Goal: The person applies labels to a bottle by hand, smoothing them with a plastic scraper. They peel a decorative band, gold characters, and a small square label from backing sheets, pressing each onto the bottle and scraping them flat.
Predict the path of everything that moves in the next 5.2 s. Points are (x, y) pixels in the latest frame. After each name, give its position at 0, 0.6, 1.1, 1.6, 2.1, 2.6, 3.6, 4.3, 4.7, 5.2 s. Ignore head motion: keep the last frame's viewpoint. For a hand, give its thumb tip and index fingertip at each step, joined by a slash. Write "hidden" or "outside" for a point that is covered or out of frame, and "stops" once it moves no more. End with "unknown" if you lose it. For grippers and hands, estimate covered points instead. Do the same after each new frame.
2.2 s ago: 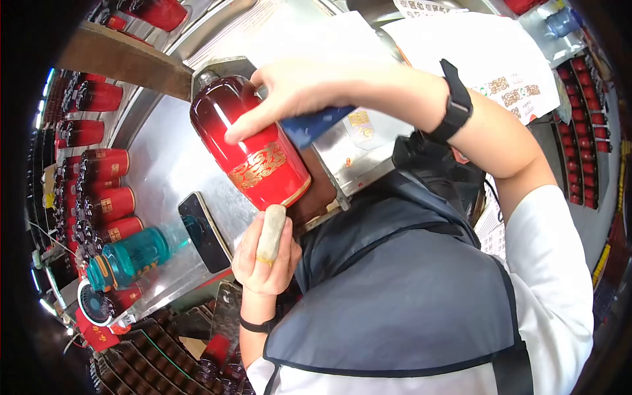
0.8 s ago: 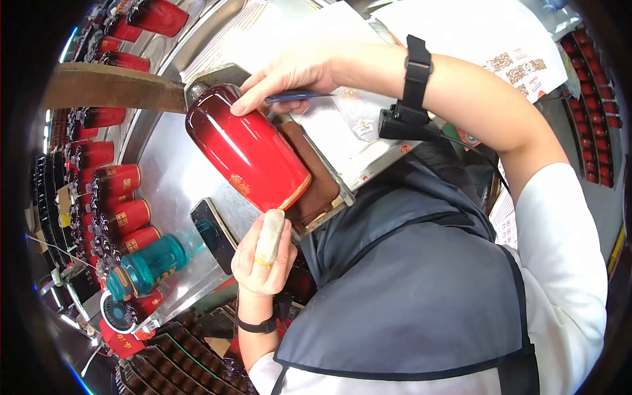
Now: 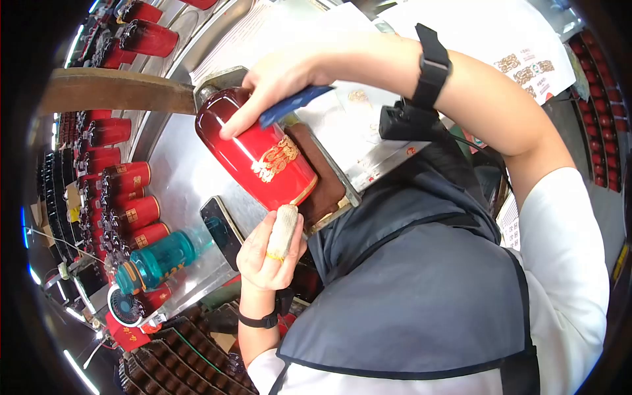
red and black gradient bottle: (256, 150) (269, 140) (327, 87) (301, 130) (275, 157) (258, 169) (221, 201) (227, 164) (232, 159) (241, 153)
blue plastic scraper: (292, 104) (313, 98) (409, 5) outside outside outside hidden (262, 143) (265, 164) (299, 151)
small square gold label: hidden hidden hidden hidden hidden hidden hidden (221, 124) (218, 155) (231, 138)
left hand: (284, 229)/(299, 217) (301, 228)/(313, 215) (396, 159)/(413, 129) (345, 191)/(296, 171) (316, 216)/(267, 198) (289, 216)/(251, 205) (249, 244)/(217, 231) (243, 185)/(198, 158) (200, 173)/(210, 140) (218, 147)/(224, 128)
right hand: (232, 145)/(262, 120) (249, 124)/(261, 115) outside/(360, 1) outside outside outside/(364, 5) (297, 17)/(302, 11) (235, 125)/(230, 119) (251, 174)/(212, 140) (238, 136)/(239, 97)

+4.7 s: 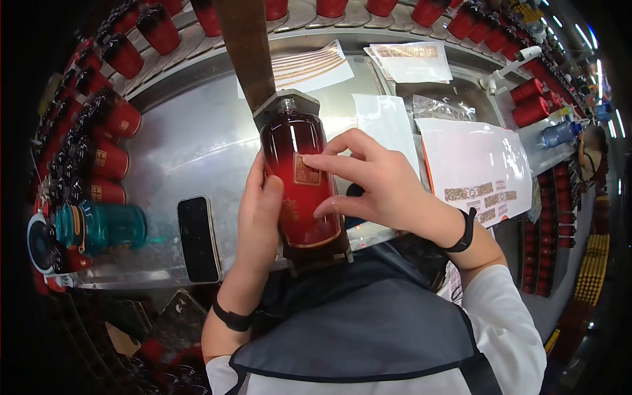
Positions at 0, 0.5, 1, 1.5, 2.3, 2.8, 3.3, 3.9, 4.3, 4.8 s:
blue plastic scraper: (354, 202) (357, 202) (361, 202) (355, 204) (351, 154) (338, 107) (337, 75) (340, 202) stops
left hand: (273, 173)/(275, 146) (297, 161)/(295, 144) (296, 156)/(298, 142) unknown
right hand: (324, 202)/(317, 155) (319, 163)/(319, 127) (322, 162)/(322, 126) (315, 165)/(320, 127) (343, 155)/(341, 126) (330, 123)/(328, 105) (321, 102)/(324, 84) (332, 196)/(340, 174) (332, 198)/(342, 175) (334, 201)/(341, 176)

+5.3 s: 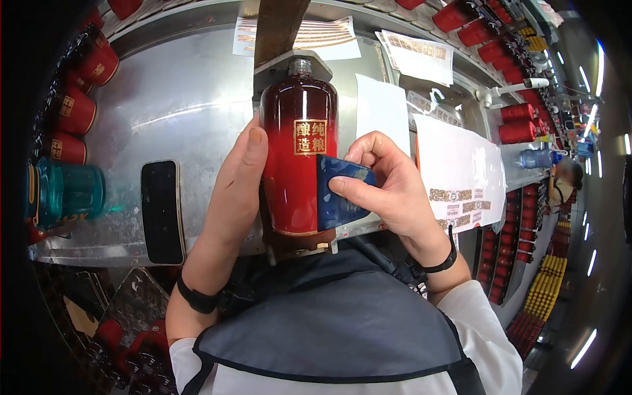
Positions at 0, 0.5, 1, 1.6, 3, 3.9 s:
red and black gradient bottle: (298, 155) (298, 156) (299, 156) (304, 153) (312, 152) (311, 153)
blue plastic scraper: (344, 191) (341, 192) (342, 190) (357, 169) (369, 135) (386, 131)
right hand: (336, 188)/(348, 160) (331, 184)/(345, 160) (333, 183)/(345, 160) (327, 140)/(345, 120) (360, 135)/(364, 102) (380, 128)/(387, 95)

